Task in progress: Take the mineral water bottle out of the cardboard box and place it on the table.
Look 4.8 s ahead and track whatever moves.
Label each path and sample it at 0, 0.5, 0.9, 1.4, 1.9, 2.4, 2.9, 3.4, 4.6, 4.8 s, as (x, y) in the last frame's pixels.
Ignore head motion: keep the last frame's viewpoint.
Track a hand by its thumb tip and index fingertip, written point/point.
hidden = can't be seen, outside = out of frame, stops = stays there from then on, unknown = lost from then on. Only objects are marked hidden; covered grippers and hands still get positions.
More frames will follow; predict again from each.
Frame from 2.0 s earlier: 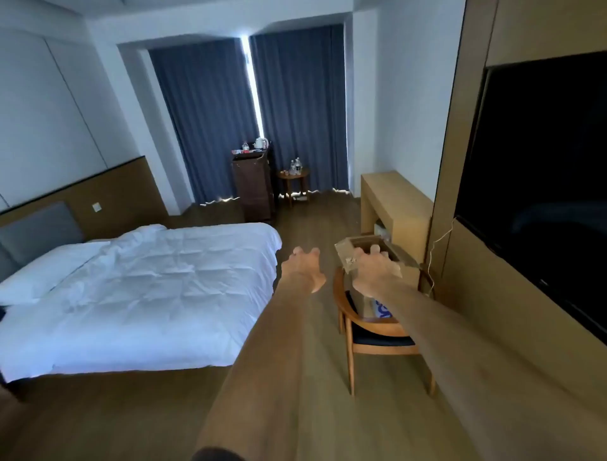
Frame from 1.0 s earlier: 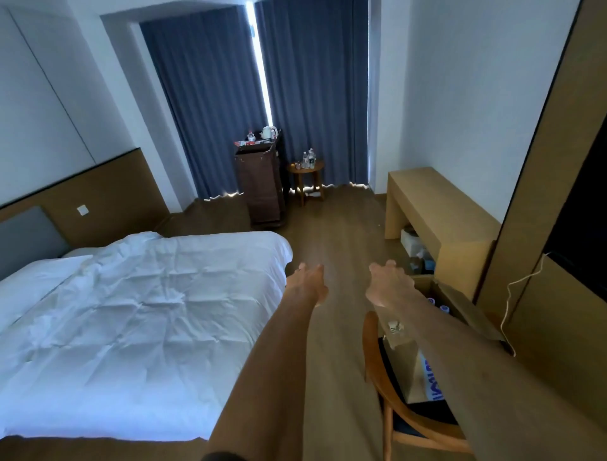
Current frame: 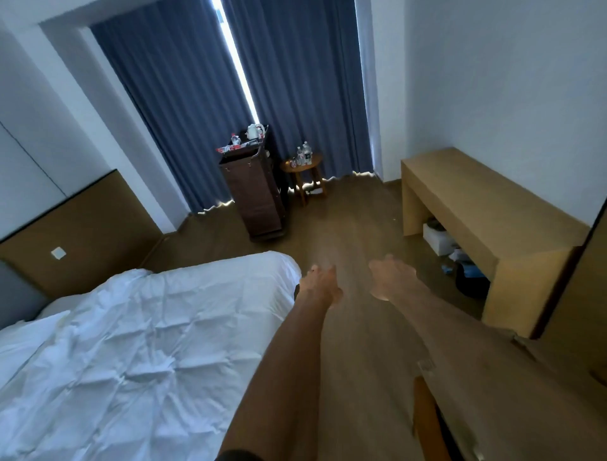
left hand: (336, 288)/(333, 271) (326, 237)/(324, 225) (299, 204)/(299, 195) (335, 192)/(338, 184) (398, 164)/(401, 162) (521, 183)/(532, 182) (602, 268)/outside outside (586, 391)/(590, 398) (588, 390)/(592, 396)
right hand: (375, 284)/(376, 272) (351, 238)/(351, 232) (323, 203)/(325, 198) (349, 190)/(353, 189) (411, 166)/(419, 165) (536, 192)/(550, 193) (596, 280)/outside (588, 375)/(597, 388) (549, 385)/(556, 395) (554, 389)/(555, 391)

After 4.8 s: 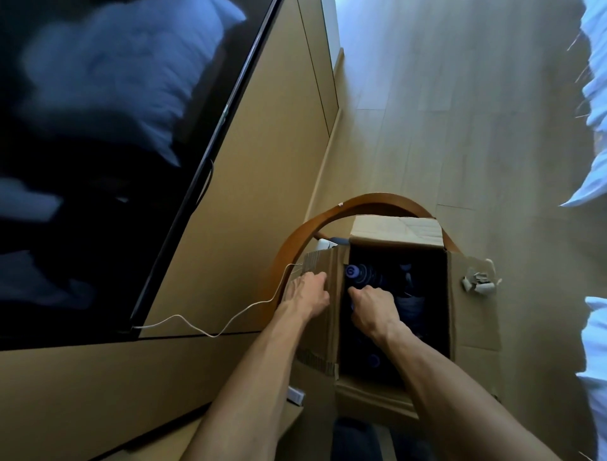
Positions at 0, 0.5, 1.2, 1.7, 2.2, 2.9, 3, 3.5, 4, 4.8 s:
clear water bottle with blue and purple label: hidden (365, 301) (316, 272) outside hidden hidden hidden hidden hidden hidden
left hand: (327, 289)/(326, 285) (316, 274)/(319, 266) (283, 225)/(283, 209) outside/(26, 89) unknown
right hand: (354, 301)/(353, 299) (363, 301)/(367, 297) (293, 222)/(319, 227) unknown

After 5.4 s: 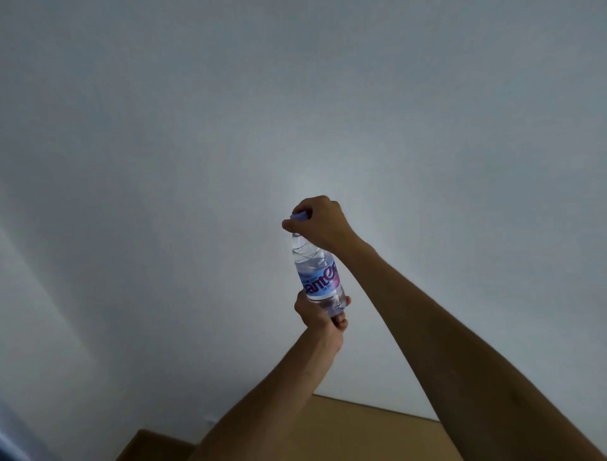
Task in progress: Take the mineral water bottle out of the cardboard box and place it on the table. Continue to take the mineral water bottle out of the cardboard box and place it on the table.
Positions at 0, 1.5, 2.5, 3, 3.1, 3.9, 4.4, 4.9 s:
clear water bottle with blue and purple label: (317, 267) (297, 373) (292, 371) (296, 380) (296, 380) hidden hidden hidden
left hand: (318, 284)/(332, 288) (273, 366)/(270, 349) (278, 361)/(276, 347) (296, 354)/(296, 347) (310, 348)/(310, 342) outside unknown
right hand: (286, 223)/(292, 222) (299, 364)/(300, 365) (300, 363)/(297, 360) (313, 355)/(311, 354) (321, 350)/(322, 348) outside unknown

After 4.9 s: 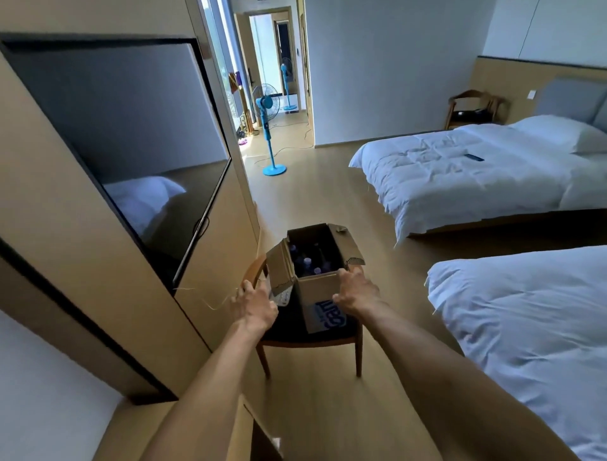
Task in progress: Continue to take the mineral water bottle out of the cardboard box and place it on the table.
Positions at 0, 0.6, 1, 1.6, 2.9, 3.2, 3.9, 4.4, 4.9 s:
clear water bottle with blue and purple label: (306, 266) (306, 266) (306, 266) (306, 266) (306, 245) (300, 198) (248, 106) (227, 139) (185, 164)
left hand: (270, 302)/(264, 282) (300, 245)/(294, 232) (311, 227)/(305, 222) (301, 271)/(294, 261) (306, 236)/(307, 233) (301, 183)/(298, 181) (239, 101)/(249, 118) (248, 146)/(237, 157) (222, 175)/(205, 179)
right hand: (334, 293)/(337, 276) (343, 232)/(342, 228) (345, 218)/(342, 216) (344, 256)/(337, 244) (319, 246)/(319, 231) (292, 199)/(298, 193) (248, 70)/(242, 87) (209, 106)/(213, 121) (153, 116)/(157, 133)

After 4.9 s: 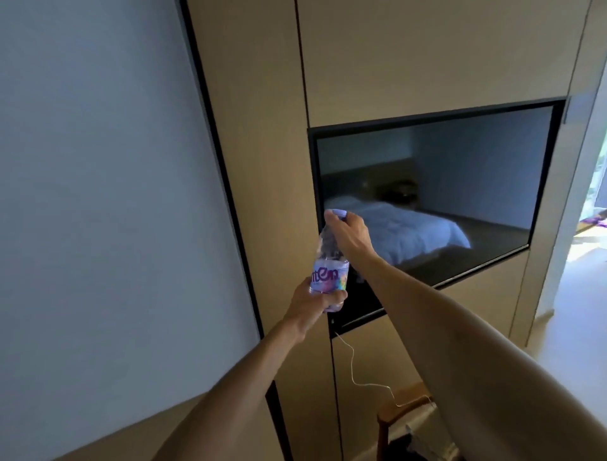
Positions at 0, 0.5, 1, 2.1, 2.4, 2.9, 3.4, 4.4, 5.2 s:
clear water bottle with blue and purple label: (331, 263) (163, 308) outside outside outside outside outside outside outside
left hand: (348, 295)/(340, 285) (184, 354)/(185, 343) outside outside outside outside outside outside outside
right hand: (326, 214)/(325, 227) (146, 249)/(149, 267) outside outside outside outside outside outside outside

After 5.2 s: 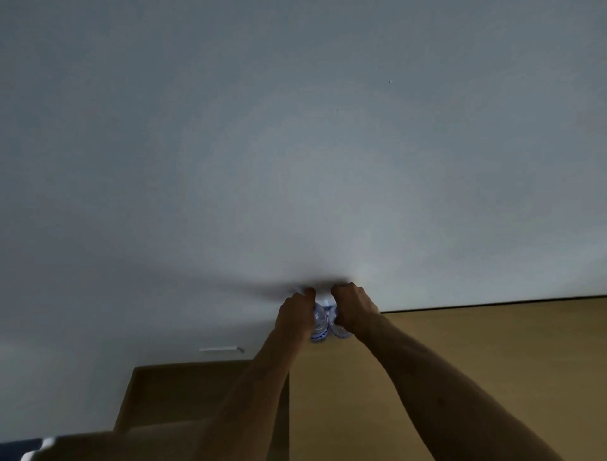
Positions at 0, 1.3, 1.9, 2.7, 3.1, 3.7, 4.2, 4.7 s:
left hand: (309, 308)/(308, 297) outside unknown
right hand: (341, 312)/(338, 306) outside unknown

